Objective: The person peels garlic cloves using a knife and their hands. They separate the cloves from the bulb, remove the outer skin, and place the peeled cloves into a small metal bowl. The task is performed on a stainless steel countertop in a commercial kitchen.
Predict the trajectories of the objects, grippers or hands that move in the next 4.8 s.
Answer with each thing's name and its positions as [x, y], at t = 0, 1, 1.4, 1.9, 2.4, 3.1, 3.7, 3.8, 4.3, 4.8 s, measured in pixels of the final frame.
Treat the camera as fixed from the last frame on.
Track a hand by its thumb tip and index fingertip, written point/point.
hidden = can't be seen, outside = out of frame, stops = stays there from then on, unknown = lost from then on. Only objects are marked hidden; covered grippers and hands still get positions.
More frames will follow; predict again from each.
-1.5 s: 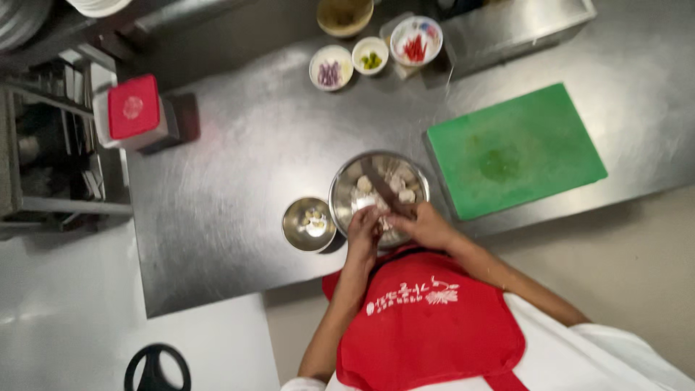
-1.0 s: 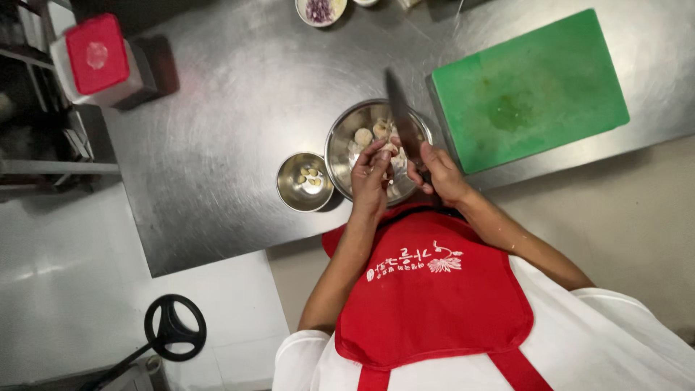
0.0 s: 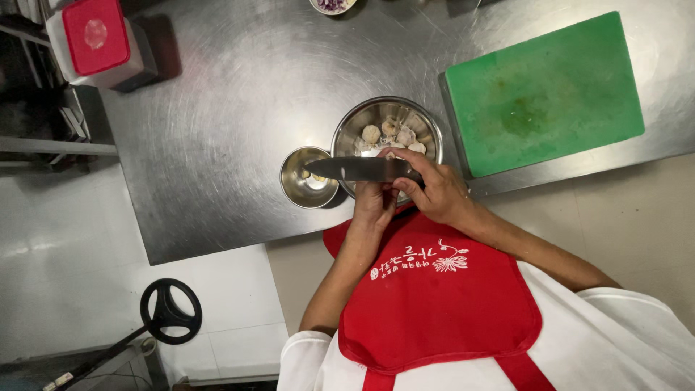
kitchen knife with dark handle: [367, 169] [362, 185] [369, 195] [368, 182] [386, 142] [378, 141] [377, 147] [377, 152] [379, 155] [376, 148]
left hand: [386, 162]/[390, 149] [387, 176]/[391, 166] [376, 180]/[388, 168] [386, 177]/[388, 164] [384, 161]/[389, 152] [379, 166]/[378, 154] [378, 165]/[377, 154] [382, 166]/[379, 156] stops
right hand: [396, 183]/[396, 148] [396, 198]/[398, 163] [399, 204]/[397, 170] [397, 197]/[399, 169] [411, 166]/[400, 166] [403, 159]/[397, 163] [401, 165]/[389, 157] stops

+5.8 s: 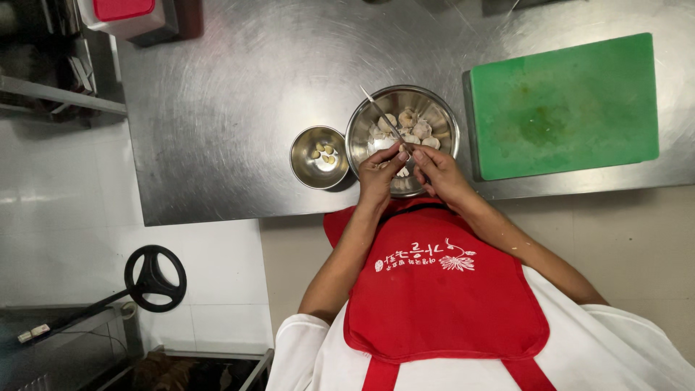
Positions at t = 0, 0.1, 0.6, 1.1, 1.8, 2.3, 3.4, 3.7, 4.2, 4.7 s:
left hand: [402, 156]/[401, 144] [402, 156]/[400, 143] [400, 153]/[399, 142] [401, 153]/[400, 142] [401, 155]/[401, 144] [392, 151]/[393, 141] [395, 152]/[394, 144] [390, 146]/[394, 140] [399, 153]/[396, 148] [397, 150]/[399, 142]
right hand: [416, 152]/[402, 147] [414, 153]/[403, 146] [415, 149]/[402, 150] [416, 149]/[405, 139] [415, 151]/[403, 147] [424, 146]/[418, 163] [416, 151]/[406, 154] [416, 151]/[404, 150] [420, 146]/[412, 139] [419, 152]/[408, 144]

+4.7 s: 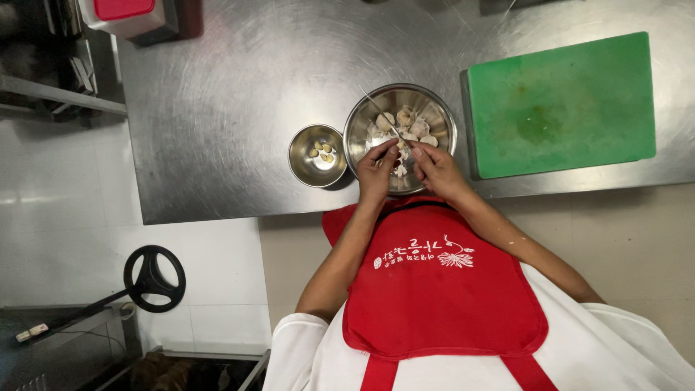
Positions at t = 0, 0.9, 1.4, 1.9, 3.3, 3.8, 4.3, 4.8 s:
right hand: [416, 151]/[405, 142] [418, 150]/[407, 146] [418, 150]/[413, 163] [419, 152]/[409, 159] [415, 148]/[402, 149] [415, 147]/[405, 153] [411, 149]/[400, 146] [408, 148]/[396, 142]

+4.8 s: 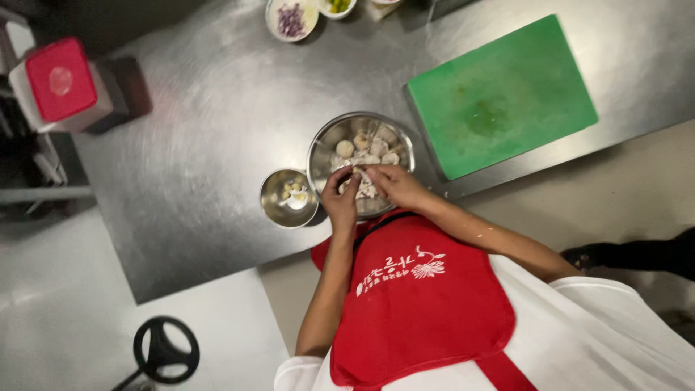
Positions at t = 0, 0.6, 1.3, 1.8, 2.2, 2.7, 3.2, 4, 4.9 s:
kitchen knife with dark handle: [358, 164] [345, 159] [348, 155] [352, 155] [350, 168] [349, 166] [351, 158] stops
right hand: [370, 173]/[358, 169] [372, 172]/[361, 168] [375, 169]/[377, 185] [378, 168]/[373, 177] [372, 178]/[362, 173] [374, 176]/[365, 172] stops

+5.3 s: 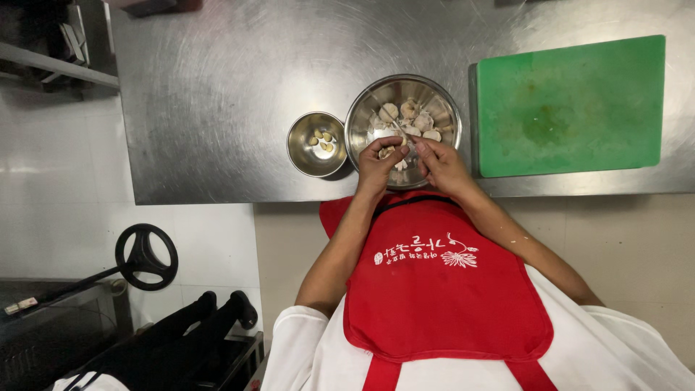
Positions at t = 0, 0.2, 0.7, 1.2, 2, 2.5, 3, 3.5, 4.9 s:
kitchen knife with dark handle: [400, 127] [400, 120] [403, 119] [404, 119] [398, 123] [400, 119] [404, 119] [401, 132] [408, 115]
garlic clove: [405, 142] [406, 142] [405, 139] [404, 140] [406, 141] [406, 138] [404, 138] [326, 141] hidden
left hand: [406, 151]/[402, 141] [406, 151]/[402, 141] [402, 148]/[400, 140] [400, 147]/[400, 136] [406, 148]/[401, 140] [400, 143]/[403, 134] [399, 143]/[399, 133] [328, 144]/[320, 141] [410, 149]/[404, 157]
right hand: [421, 145]/[410, 138] [424, 142]/[411, 140] [426, 142]/[413, 139] [426, 143]/[414, 141] [422, 146]/[410, 138] [423, 143]/[411, 142] [427, 139]/[414, 140] [420, 146]/[409, 139] [418, 125]/[414, 114]

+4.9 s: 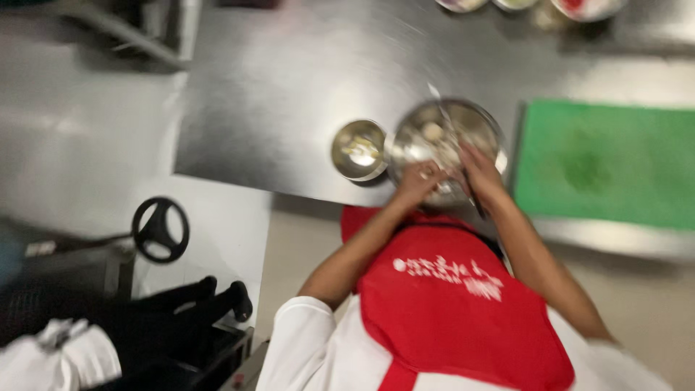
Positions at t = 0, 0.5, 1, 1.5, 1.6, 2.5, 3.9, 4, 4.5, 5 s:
kitchen knife with dark handle: [454, 141] [452, 131] [440, 116] [429, 108] [432, 104] [471, 124] [444, 143] [446, 146] [444, 153] [441, 157]
papery garlic bulb: hidden hidden hidden hidden hidden [469, 153] [440, 162] [439, 160] [435, 164] [433, 166]
left hand: [450, 174]/[442, 181] [514, 229]/[532, 211] [482, 196]/[486, 188] [499, 214]/[510, 207] [500, 213]/[510, 206] [434, 179]/[427, 177] [440, 166]/[437, 155] [440, 167]/[436, 154] [430, 154]/[430, 159] [425, 151]/[423, 160]
right hand: [463, 153]/[460, 142] [451, 121]/[448, 117] [446, 127]/[443, 123] [437, 121]/[434, 116] [439, 119]/[436, 117] [478, 128]/[465, 135] [456, 159]/[448, 153] [454, 160]/[447, 154] [449, 156]/[442, 152] [443, 161]/[438, 157]

